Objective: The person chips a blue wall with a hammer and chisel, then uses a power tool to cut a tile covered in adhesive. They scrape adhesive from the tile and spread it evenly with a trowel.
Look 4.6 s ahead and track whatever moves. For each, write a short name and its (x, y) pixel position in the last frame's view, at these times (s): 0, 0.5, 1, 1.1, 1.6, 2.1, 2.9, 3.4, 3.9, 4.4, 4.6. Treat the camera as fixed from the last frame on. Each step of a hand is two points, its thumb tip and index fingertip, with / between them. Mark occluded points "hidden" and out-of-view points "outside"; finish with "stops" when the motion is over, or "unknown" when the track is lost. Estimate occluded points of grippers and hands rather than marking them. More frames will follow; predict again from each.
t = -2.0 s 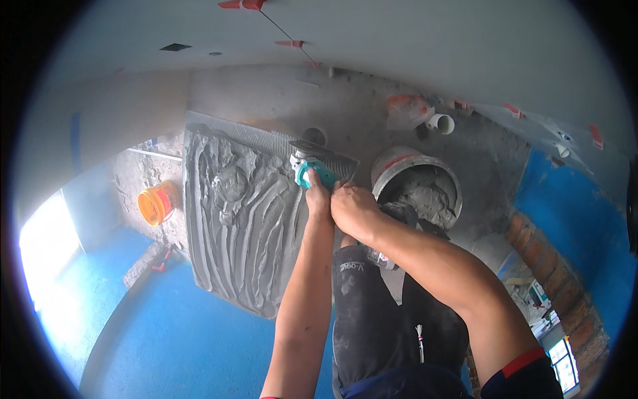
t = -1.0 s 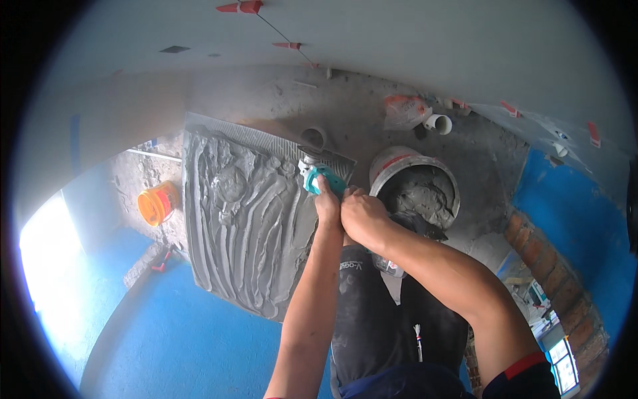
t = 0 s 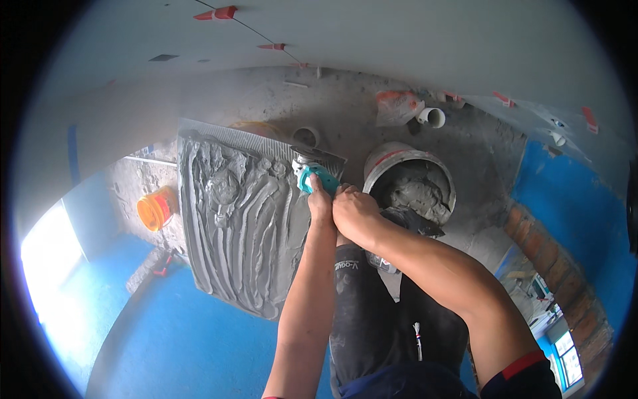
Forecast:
teal cordless angle grinder: (323, 180) (330, 186) (340, 189) (339, 189) (346, 191) (354, 193) (367, 199) (369, 198) (368, 197) (364, 199) (361, 199)
left hand: (310, 172)/(327, 186) (318, 179)/(334, 192) (326, 182)/(347, 194) (327, 182)/(346, 194) (334, 184)/(353, 197) (343, 186)/(360, 199) (356, 193)/(370, 205) (359, 192)/(371, 204) (359, 191)/(370, 202) (352, 193)/(368, 202) (349, 192)/(365, 200)
right hand: (342, 205)/(346, 194) (351, 216)/(353, 201) (362, 217)/(364, 203) (362, 218)/(365, 205) (369, 220)/(372, 207) (377, 222)/(379, 209) (389, 226)/(390, 214) (391, 224)/(393, 212) (389, 224)/(391, 212) (385, 226)/(388, 211) (383, 228)/(386, 210)

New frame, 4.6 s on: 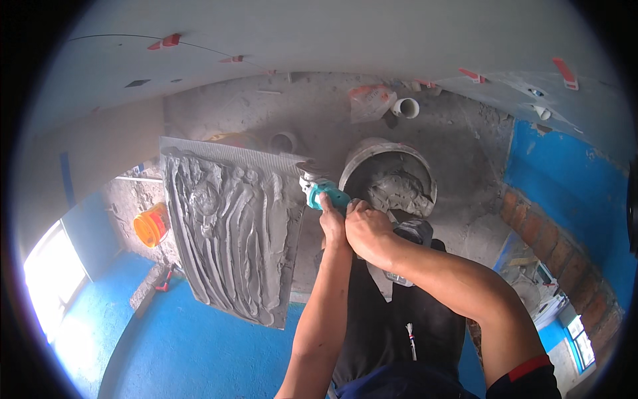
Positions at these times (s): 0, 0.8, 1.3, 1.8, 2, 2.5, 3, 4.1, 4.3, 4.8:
teal cordless angle grinder: (333, 198) (321, 192) (307, 186) (311, 187) (312, 192) (303, 194) (303, 190) (343, 191) (408, 218) (487, 230)
left hand: (319, 192)/(340, 199) (304, 187)/(326, 195) (292, 181)/(312, 190) (295, 181)/(311, 191) (295, 186)/(318, 197) (291, 193)/(313, 198) (290, 180)/(310, 189) (340, 179)/(352, 190) (427, 217)/(403, 208) (458, 254)/(452, 248)
right hand: (357, 225)/(360, 207) (342, 220)/(344, 203) (328, 215)/(330, 198) (326, 213)/(329, 199) (332, 219)/(336, 204) (331, 224)/(332, 207) (323, 219)/(326, 200) (376, 223)/(377, 202) (421, 255)/(433, 223) (485, 253)/(483, 239)

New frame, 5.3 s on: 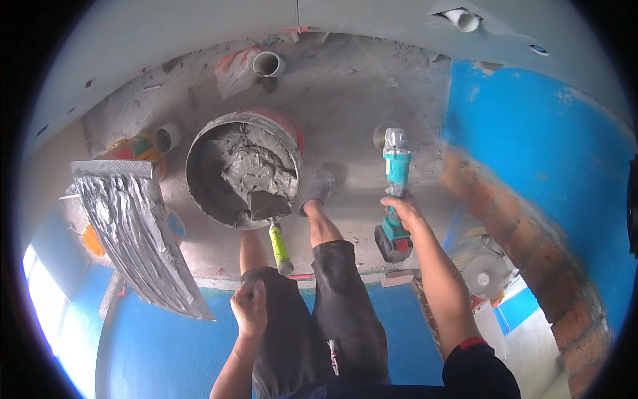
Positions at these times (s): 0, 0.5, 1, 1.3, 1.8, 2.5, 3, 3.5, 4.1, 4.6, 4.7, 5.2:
teal cordless angle grinder: (397, 184) (374, 154) (369, 148) (384, 165) stops
trowel with neon yellow-green handle: (274, 223) (274, 223) (274, 223) (274, 223) (278, 222) (274, 213) (265, 177) (256, 194) (241, 211) (127, 225) (110, 253) (156, 274)
left hand: (260, 284)/(257, 297) (225, 309)/(225, 311) (226, 308)/(225, 310) (231, 307)/(230, 308) (222, 301)/(228, 304) (231, 320)/(237, 321) (254, 329)/(260, 330) (255, 332)/(262, 333) (257, 332)/(262, 332) (249, 331)/(254, 331) (250, 335)/(255, 335) (250, 328)/(254, 328)
right hand: (382, 202)/(386, 192) (363, 173)/(366, 165) (358, 161)/(363, 156) (374, 154)/(376, 152) (292, 219)/(282, 221) (296, 212)/(323, 215) (278, 183)/(303, 175) (269, 194)/(287, 198) (265, 214)/(281, 214) (143, 232)/(143, 218) (128, 263)/(129, 249) (169, 281)/(174, 267)

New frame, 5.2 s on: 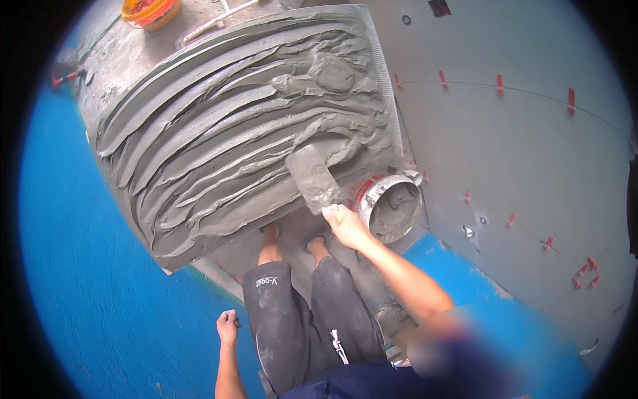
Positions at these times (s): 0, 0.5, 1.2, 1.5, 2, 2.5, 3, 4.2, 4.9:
trowel with neon yellow-green handle: (322, 196) (351, 199) (391, 174) (396, 160) (392, 130) (357, 140) (378, 141) (403, 86) (388, 64)
left hand: (233, 312)/(235, 314) (214, 317)/(217, 320) (220, 317)/(224, 320) (238, 310)/(241, 314) (251, 301)/(254, 305) (263, 310)/(268, 312) (268, 310)/(272, 312) (259, 302)/(263, 304) (260, 302)/(264, 305)
right hand: (324, 214)/(334, 209) (358, 214)/(366, 216) (391, 189)/(398, 190) (400, 172)/(406, 173) (404, 137)/(399, 149) (370, 150)/(379, 139) (390, 152)/(398, 143) (406, 101)/(411, 103) (397, 74)/(399, 83)

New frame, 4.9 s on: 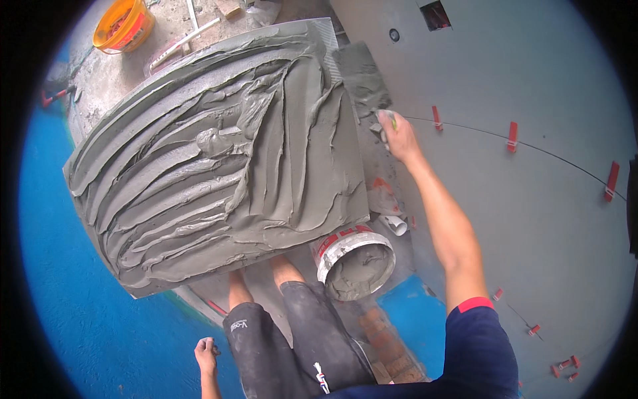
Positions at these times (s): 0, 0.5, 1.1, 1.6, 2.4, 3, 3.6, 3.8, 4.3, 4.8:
trowel with neon yellow-green handle: (375, 97) (353, 125) (295, 103) (348, 80) (358, 82) (293, 123) (216, 213) (204, 199) (169, 242) (142, 240)
left hand: (209, 337)/(213, 340) (216, 343)/(219, 345) (221, 344)/(226, 346) (219, 341)/(224, 344) (223, 343)/(227, 346) (216, 347)/(222, 351) unknown
right hand: (380, 115)/(386, 124) (370, 131)/(360, 148) (298, 129)/(323, 119) (348, 98)/(369, 99) (375, 84)/(362, 103) (299, 132)/(302, 144) (221, 235)/(239, 226) (212, 204)/(213, 219) (174, 259)/(192, 249) (147, 252)/(158, 258)

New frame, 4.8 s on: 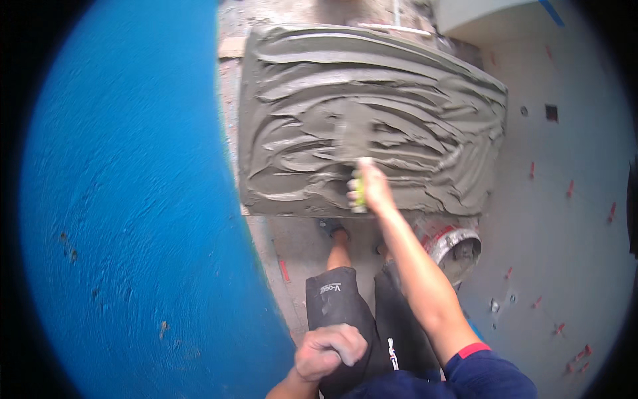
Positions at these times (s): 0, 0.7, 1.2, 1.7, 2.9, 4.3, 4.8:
trowel with neon yellow-green handle: (356, 150) (398, 212) (447, 229) (451, 231) (481, 223) (494, 118) (316, 63)
left hand: (336, 369)/(349, 369) outside (500, 388)/(491, 392) (497, 376)/(489, 377) (489, 355)/(482, 356) (428, 342)/(427, 339) (359, 340)/(369, 333)
right hand: (362, 162)/(355, 176) (403, 224)/(395, 234) (449, 237)/(440, 246) (445, 245)/(450, 247) (473, 239)/(477, 240) (502, 127)/(491, 128) (324, 74)/(325, 80)

